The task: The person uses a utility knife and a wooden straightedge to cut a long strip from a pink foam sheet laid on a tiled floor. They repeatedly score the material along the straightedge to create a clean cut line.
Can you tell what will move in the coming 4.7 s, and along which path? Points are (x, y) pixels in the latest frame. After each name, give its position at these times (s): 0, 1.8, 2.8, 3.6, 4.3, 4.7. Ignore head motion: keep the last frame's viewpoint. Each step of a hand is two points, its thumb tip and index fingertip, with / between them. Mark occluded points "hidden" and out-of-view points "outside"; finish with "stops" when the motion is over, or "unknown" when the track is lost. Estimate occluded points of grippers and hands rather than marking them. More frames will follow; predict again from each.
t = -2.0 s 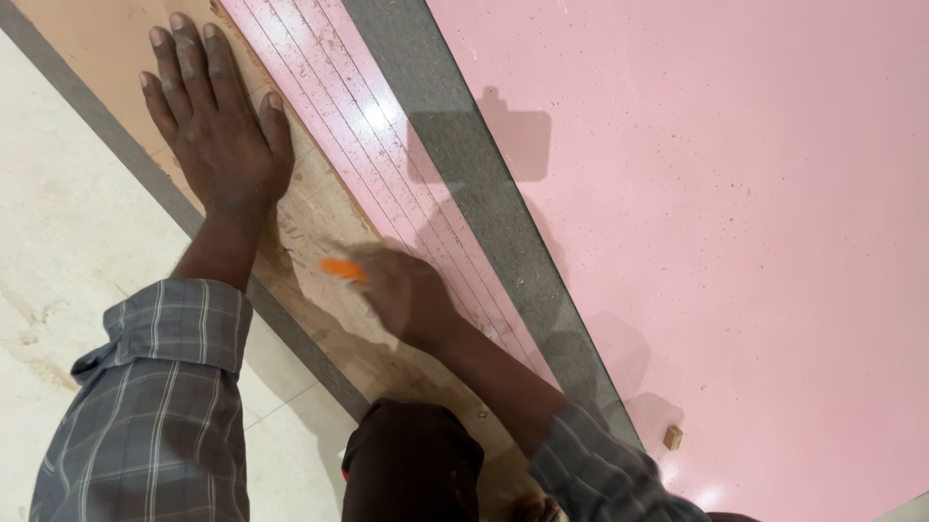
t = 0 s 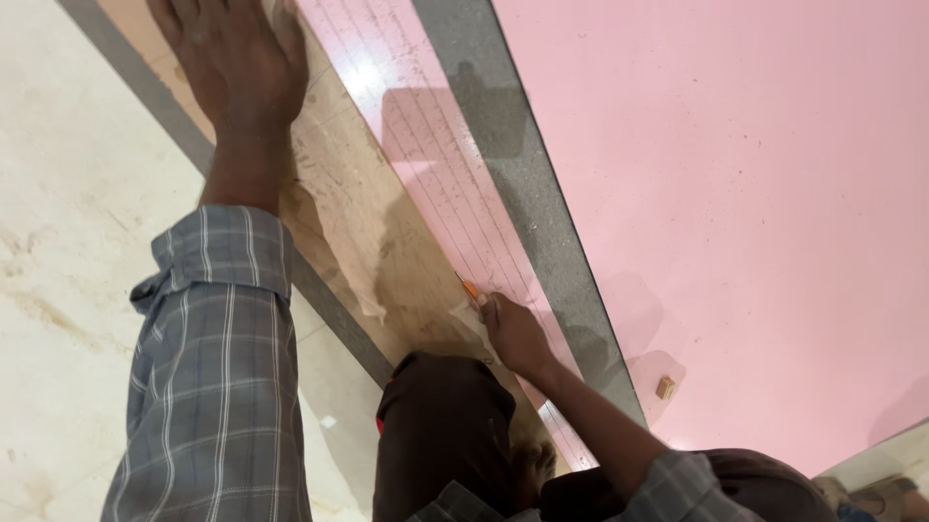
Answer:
orange utility knife: (473, 293) (488, 287) (374, 123) (486, 279) outside (440, 234)
right hand: (485, 300)/(487, 317) (494, 294)/(504, 306) (386, 135)/(398, 151) (494, 288)/(502, 306) outside/(314, 14) (454, 250)/(460, 263)

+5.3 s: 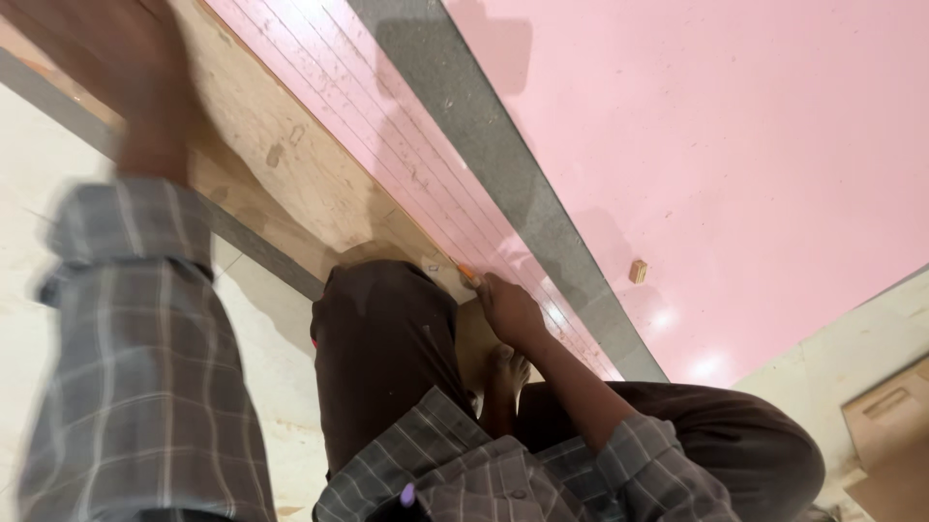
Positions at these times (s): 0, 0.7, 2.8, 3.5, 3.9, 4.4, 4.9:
orange utility knife: (469, 274) (469, 298) (458, 348) (480, 315) (463, 268) (446, 257) (447, 254)
left hand: (193, 25)/outside (321, 168)/(251, 116) (314, 183)/(281, 154) (431, 275)/(383, 254) stops
right hand: (481, 280)/(485, 288) (468, 316)/(483, 311) (469, 339)/(476, 336) (479, 331)/(485, 316) (477, 273)/(475, 287) (457, 261)/(461, 278) (456, 259)/(462, 267)

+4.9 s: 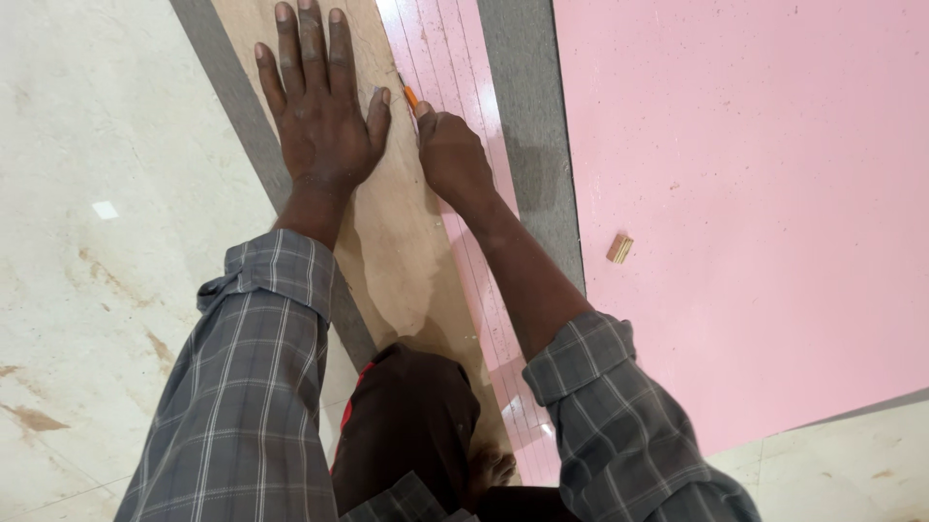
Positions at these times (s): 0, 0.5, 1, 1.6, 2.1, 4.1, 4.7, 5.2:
orange utility knife: (412, 100) (463, 268) (441, 141) (397, 49) (473, 306) (493, 370) (488, 316) (464, 259)
left hand: (383, 83)/(330, 11) (382, 83)/(332, 15) (381, 85)/(328, 12) (379, 85)/(329, 18) (380, 88)/(335, 42) (410, 176)/(371, 130) (450, 280)/(425, 229) (453, 277)/(427, 226)
right hand: (422, 102)/(424, 138) (471, 285)/(474, 294) (453, 153)/(450, 186) (408, 51)/(415, 100) (482, 324)/(483, 336) (501, 382)/(500, 399) (498, 331)/(496, 346) (478, 271)/(475, 287)

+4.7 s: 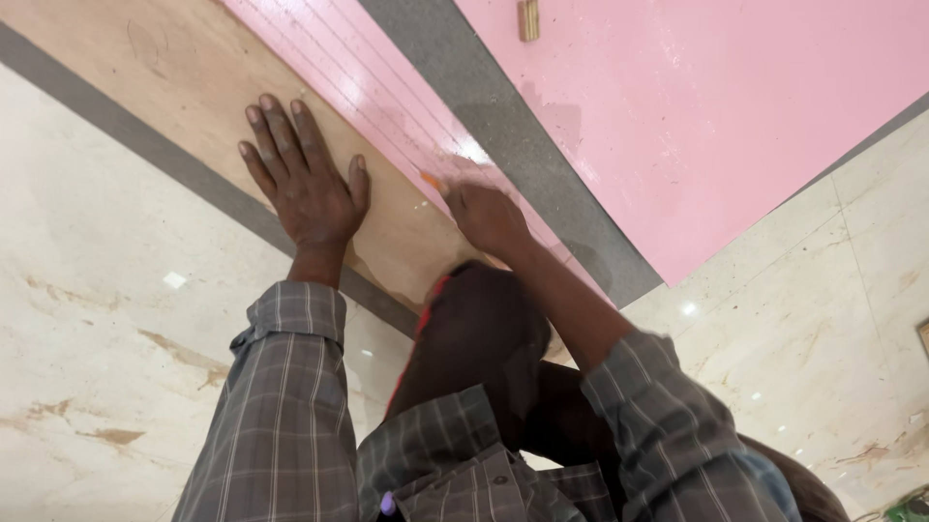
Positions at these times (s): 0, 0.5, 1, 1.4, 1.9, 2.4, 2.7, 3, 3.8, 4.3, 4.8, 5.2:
orange utility knife: (434, 183) (366, 128) (350, 116) (352, 122) (511, 273) (447, 201) (404, 169) (455, 220) (550, 303) (497, 261) (495, 255) (522, 282)
left hand: (355, 153)/(294, 108) (356, 148)/(292, 102) (349, 147)/(291, 102) (354, 157)/(297, 113) (355, 160)/(300, 121) (354, 151)/(293, 106) (352, 153)/(293, 107) (354, 151)/(295, 108) (482, 266)/(448, 236) (483, 268)/(450, 236) (480, 265)/(448, 234) (475, 268)/(446, 235)
right hand: (447, 192)/(461, 211) (383, 133)/(400, 155) (361, 113)/(389, 145) (366, 120)/(390, 146) (518, 282)/(524, 287) (460, 210)/(475, 227) (417, 173)/(431, 197) (469, 227)/(479, 243) (560, 307)/(563, 319) (513, 271)/(518, 278) (508, 261)/(518, 273) (533, 290)/(541, 298)

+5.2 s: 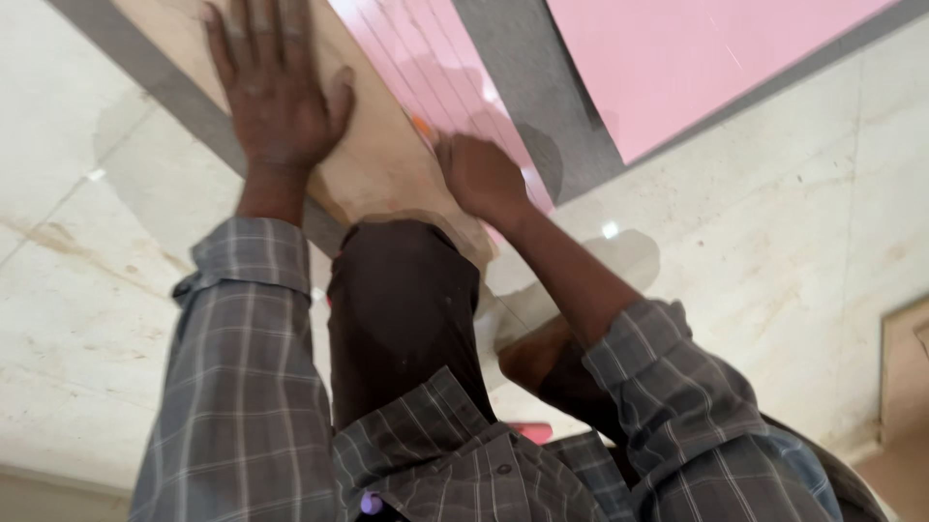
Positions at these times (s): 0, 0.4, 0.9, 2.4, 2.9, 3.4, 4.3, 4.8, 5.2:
orange utility knife: (425, 129) (490, 219) (400, 99) (505, 241) (504, 233) (513, 248) (528, 227) (514, 212) (510, 219)
left hand: (338, 63)/outside (344, 55)/outside (337, 59)/outside (342, 54)/outside (347, 54)/outside (347, 55)/outside (385, 66)/outside (517, 219)/(506, 193) (500, 222)/(502, 201)
right hand: (438, 140)/(453, 164) (502, 230)/(509, 246) (422, 113)/(436, 141) (513, 244)/(515, 260) (516, 249)/(520, 271) (521, 254)/(525, 273) (521, 249)/(515, 246) (484, 246)/(472, 265) (470, 251)/(468, 266)

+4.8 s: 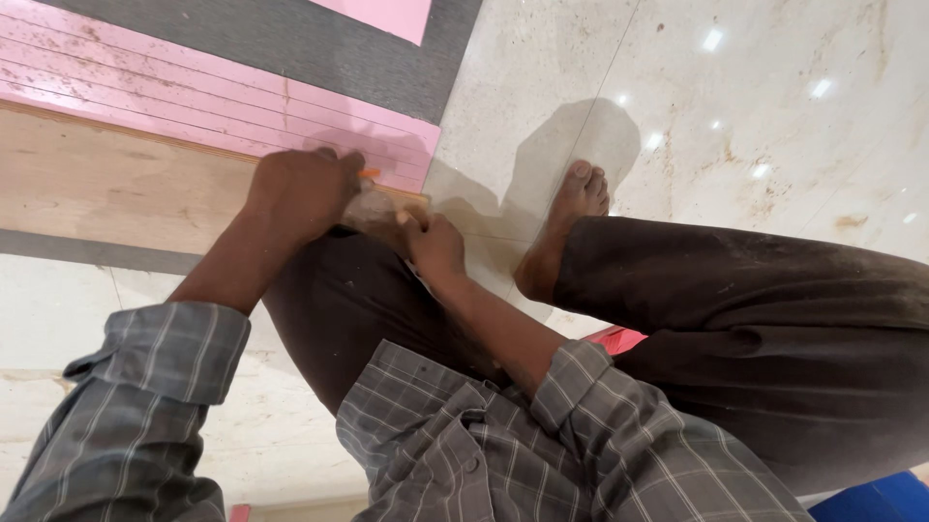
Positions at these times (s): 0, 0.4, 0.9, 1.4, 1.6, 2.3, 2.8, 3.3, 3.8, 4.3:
orange utility knife: (367, 174) (389, 176) (402, 185) (406, 186) (405, 187) (350, 178) (403, 185) (404, 187) (386, 185) (395, 184)
left hand: (368, 180)/(352, 162) (377, 188)/(369, 166) (376, 175)/(388, 166) (382, 177)/(390, 171) (384, 179)/(387, 174) (328, 171)/(333, 166) (379, 181)/(389, 172) (381, 182)/(390, 174) (351, 182)/(363, 167) (365, 181)/(376, 168)

